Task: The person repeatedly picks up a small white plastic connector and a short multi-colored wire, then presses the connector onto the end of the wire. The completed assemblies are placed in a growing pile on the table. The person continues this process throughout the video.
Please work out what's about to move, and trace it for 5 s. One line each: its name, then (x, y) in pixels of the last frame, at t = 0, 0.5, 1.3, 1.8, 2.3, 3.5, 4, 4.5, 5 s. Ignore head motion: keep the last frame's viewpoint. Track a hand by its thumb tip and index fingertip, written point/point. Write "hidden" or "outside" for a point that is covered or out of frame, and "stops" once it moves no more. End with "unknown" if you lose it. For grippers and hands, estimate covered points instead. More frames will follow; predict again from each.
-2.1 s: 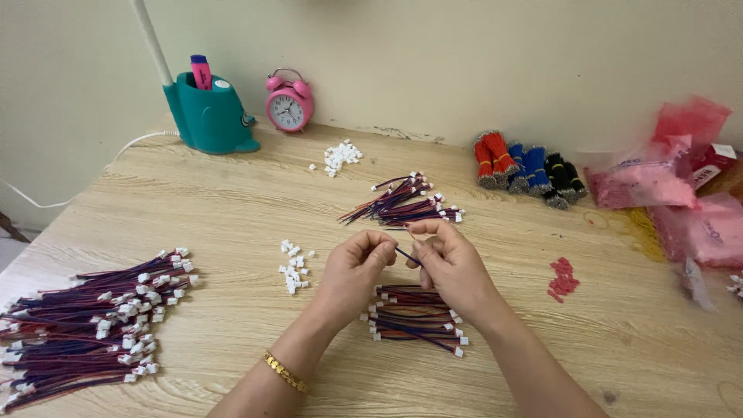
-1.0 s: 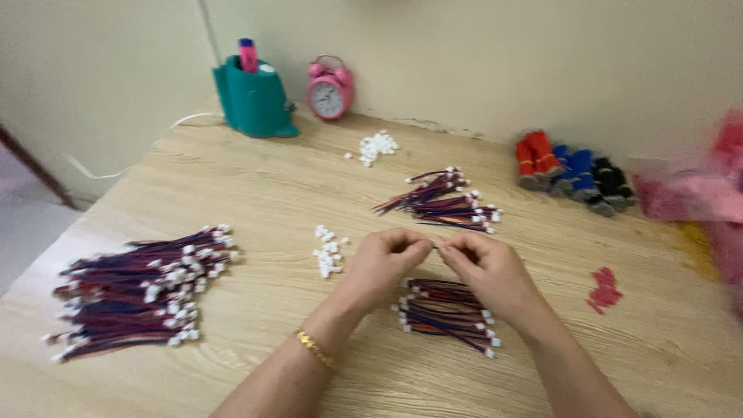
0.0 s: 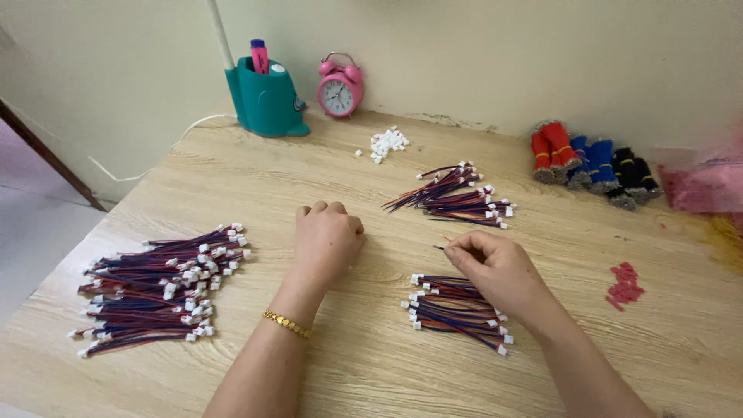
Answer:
short multi-colored wire: (453, 247) (456, 250) (459, 245) (459, 246) (457, 246) (450, 237) (452, 238) (474, 248) (475, 258)
small white plastic connector: hidden (436, 236) (438, 238) (440, 238) (444, 240) (431, 234) (432, 232) (425, 231) (449, 243)
left hand: (359, 233)/(357, 232) (432, 234)/(436, 238) (432, 233)/(438, 240) (434, 235)/(439, 241) (439, 241)/(441, 246) (426, 230)/(431, 223) (427, 230)/(433, 225) (421, 228)/(428, 221) (447, 243)/(447, 232)
right hand: (451, 256)/(446, 254) (457, 250)/(453, 252) (459, 245)/(454, 254) (462, 245)/(457, 252) (460, 248)/(456, 256) (455, 241)/(455, 243) (462, 235)/(460, 230) (503, 208)/(498, 211) (475, 234)/(473, 233)

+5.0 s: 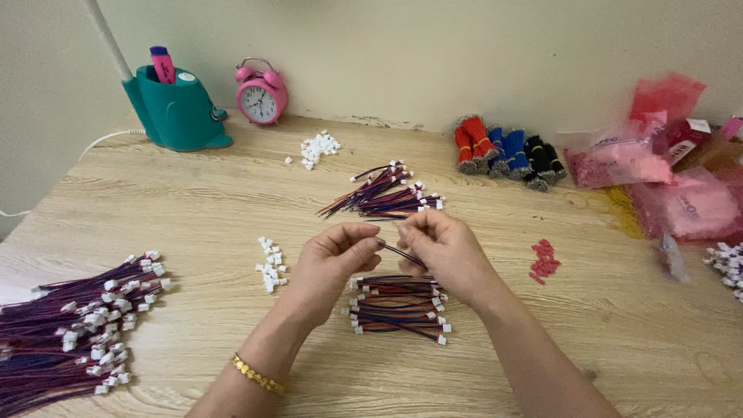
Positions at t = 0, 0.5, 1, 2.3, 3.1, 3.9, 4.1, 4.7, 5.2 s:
short multi-colored wire: (405, 254) (395, 253) (390, 241) (372, 237) (372, 242) stops
small white plastic connector: (380, 243) (381, 242) (361, 230) (363, 233) (362, 239) stops
left hand: (377, 243)/(377, 232) (380, 245)/(378, 224) (358, 230)/(355, 218) (361, 231)/(357, 226) (361, 235)/(358, 231) (361, 234)/(365, 232) stops
right hand: (403, 231)/(401, 231) (399, 249)/(395, 259) (408, 229)/(400, 242) (374, 245)/(366, 240) (371, 246)/(379, 247) (373, 245)/(375, 244) (374, 245)/(379, 246) (380, 243)/(388, 248) (378, 245)/(389, 250)

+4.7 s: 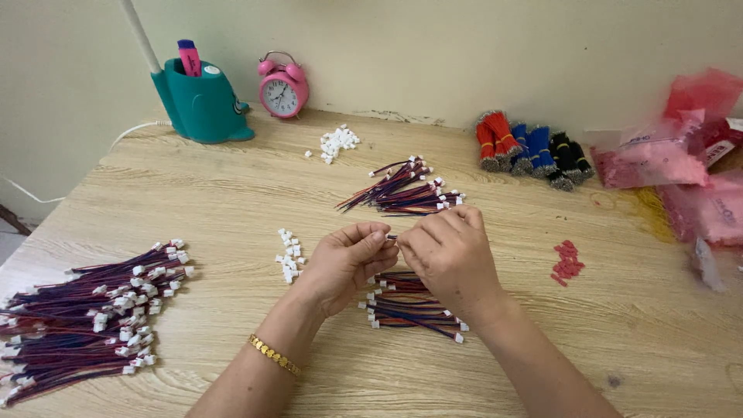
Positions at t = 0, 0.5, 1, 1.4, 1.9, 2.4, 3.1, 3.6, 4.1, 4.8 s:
short multi-colored wire: (395, 238) (395, 239) (397, 239) (398, 239) (401, 233) (407, 241) (423, 291) (440, 288) (453, 266) (434, 256)
small white plastic connector: (385, 237) (386, 237) (387, 237) (390, 237) (373, 225) (377, 234) (377, 281) (385, 257) (393, 251) (389, 252)
left hand: (381, 233)/(387, 229) (381, 234)/(387, 230) (383, 235)/(388, 232) (386, 237)/(391, 233) (368, 223)/(372, 216) (372, 230)/(377, 222) (373, 303)/(381, 292) (368, 272)/(363, 248) (390, 245)/(395, 238) (379, 254)/(380, 241)
right hand: (400, 239)/(408, 245) (398, 241)/(409, 247) (398, 238)/(410, 248) (393, 241)/(404, 244) (424, 231)/(423, 215) (444, 248)/(441, 258) (446, 284)/(444, 275) (461, 269)/(459, 264) (474, 241)/(469, 247) (466, 251)/(467, 251)

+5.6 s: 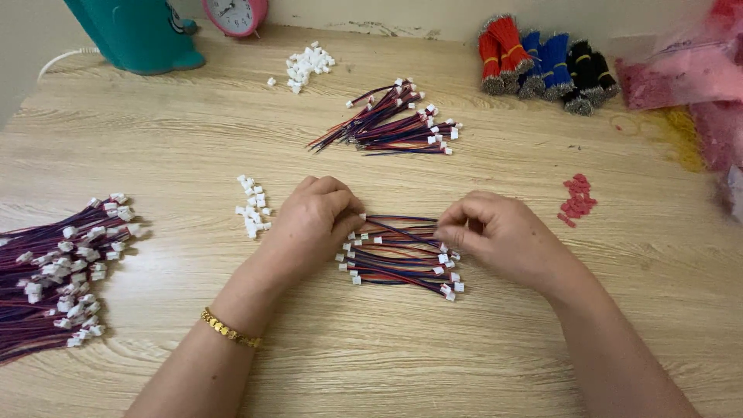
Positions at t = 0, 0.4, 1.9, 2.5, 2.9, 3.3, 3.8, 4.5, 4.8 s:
short multi-colored wire: (403, 217) (389, 237) stops
short multi-colored wire with white ends: (402, 232) (397, 232) (404, 201) (412, 214) (417, 232) hidden hidden hidden hidden
short multi-colored wire: hidden hidden hidden hidden (399, 152) (399, 152) (412, 134) (390, 205) (400, 185)
left hand: (362, 221)/(358, 212) (359, 219)/(358, 210) (352, 194)/(357, 184) (381, 215)/(381, 197) (389, 221)/(393, 207) (389, 226)/(392, 211) (367, 198)/(371, 179) (387, 207)/(393, 203) (359, 204)/(367, 204)
right hand: (439, 229)/(438, 228) (434, 249)/(443, 243) (450, 211)/(452, 200) (446, 211)/(447, 204) (451, 192)/(446, 188) (431, 148)/(440, 141) (454, 141)/(458, 137) (403, 205)/(398, 192) (443, 182)/(441, 167)

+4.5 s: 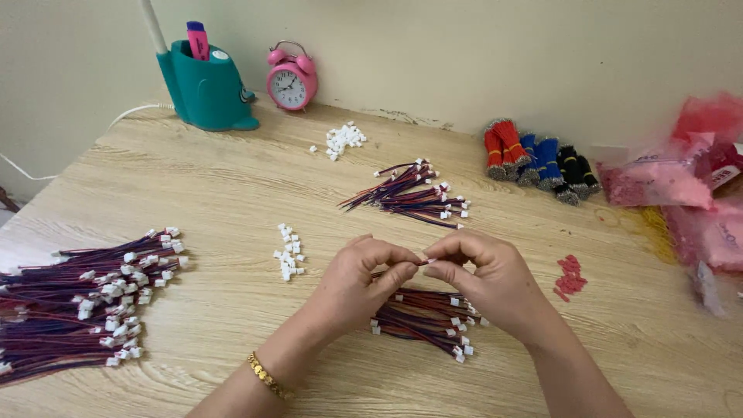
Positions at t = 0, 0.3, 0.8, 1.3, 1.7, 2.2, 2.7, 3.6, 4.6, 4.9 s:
short multi-colored wire: (418, 264) (424, 247) (407, 267) (407, 264) (406, 261) (407, 261) (407, 264) (410, 265) (398, 263) (399, 266)
left hand: (414, 265)/(418, 263) (387, 260)/(393, 261) (396, 267)/(398, 266) (398, 264)/(400, 262) (394, 262)/(395, 263) (399, 259)/(399, 255) (346, 242)/(354, 228) (332, 258)/(329, 253) (379, 251)/(386, 250) (379, 254)/(385, 252)
right hand: (429, 265)/(425, 254) (461, 249)/(459, 236) (419, 261)/(415, 251) (416, 267)/(411, 268) (416, 263)/(414, 267) (412, 266)/(406, 262) (411, 263)/(411, 265) (415, 269)/(412, 269) (402, 266)/(402, 271) (404, 267)/(402, 273)

